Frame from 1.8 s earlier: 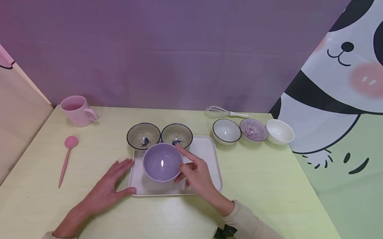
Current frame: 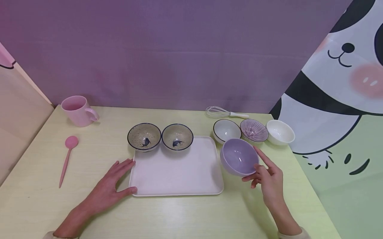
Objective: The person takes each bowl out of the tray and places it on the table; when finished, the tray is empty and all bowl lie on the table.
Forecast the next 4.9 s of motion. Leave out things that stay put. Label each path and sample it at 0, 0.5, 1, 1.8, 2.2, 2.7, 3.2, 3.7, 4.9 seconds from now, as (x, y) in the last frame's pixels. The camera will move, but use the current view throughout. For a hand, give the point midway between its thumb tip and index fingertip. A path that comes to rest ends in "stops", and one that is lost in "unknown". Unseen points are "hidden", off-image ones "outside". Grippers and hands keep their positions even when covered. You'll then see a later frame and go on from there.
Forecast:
plain purple bowl: (239, 158) (261, 157) (274, 159) (287, 160) (292, 160) stops
right hand: (261, 154) (282, 156) (294, 159) (306, 162) (311, 164) (313, 166) (313, 164) (313, 163) (303, 160)

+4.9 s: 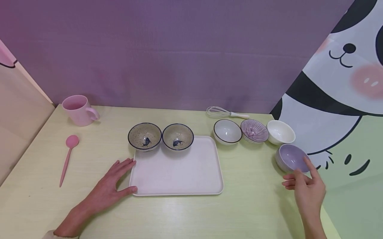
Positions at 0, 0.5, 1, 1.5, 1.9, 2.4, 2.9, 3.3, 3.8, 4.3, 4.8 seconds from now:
right hand: (303, 161) (276, 159) (255, 156) (235, 151) (218, 149) (205, 143) (202, 135) (199, 133) (197, 134) (198, 135) (202, 137)

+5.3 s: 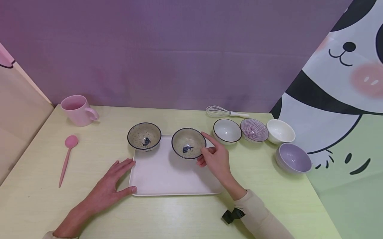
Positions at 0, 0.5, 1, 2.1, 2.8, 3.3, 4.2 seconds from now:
beige blue-rimmed bowl with fish motif: (189, 143) (202, 147) (217, 153) (248, 159) (260, 161) (263, 161) (262, 158)
right hand: (209, 140) (223, 145) (236, 151) (267, 159) (278, 163) (282, 162) (280, 159)

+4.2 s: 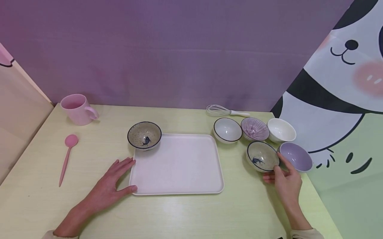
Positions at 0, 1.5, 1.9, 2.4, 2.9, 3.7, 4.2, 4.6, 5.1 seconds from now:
right hand: (281, 158) (275, 154) (257, 150) (235, 146) (214, 145) (183, 141) (173, 140) (171, 135) (168, 129)

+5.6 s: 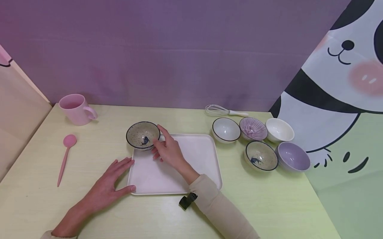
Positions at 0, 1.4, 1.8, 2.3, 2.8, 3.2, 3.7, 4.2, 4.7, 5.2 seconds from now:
beige blue-rimmed bowl with fish motif: (143, 135) (152, 136) (162, 139) (172, 140) (182, 143) (193, 147) (207, 152) (222, 155) (230, 159) (233, 162)
right hand: (164, 132) (173, 133) (183, 135) (193, 136) (203, 141) (214, 146) (228, 151) (241, 154) (249, 158) (254, 161)

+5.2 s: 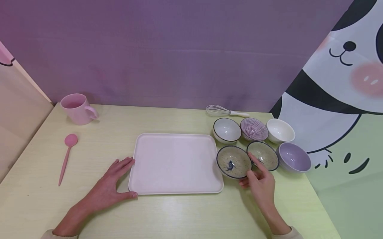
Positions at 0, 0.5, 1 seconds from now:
left hand: (147, 175) (147, 175) (148, 183)

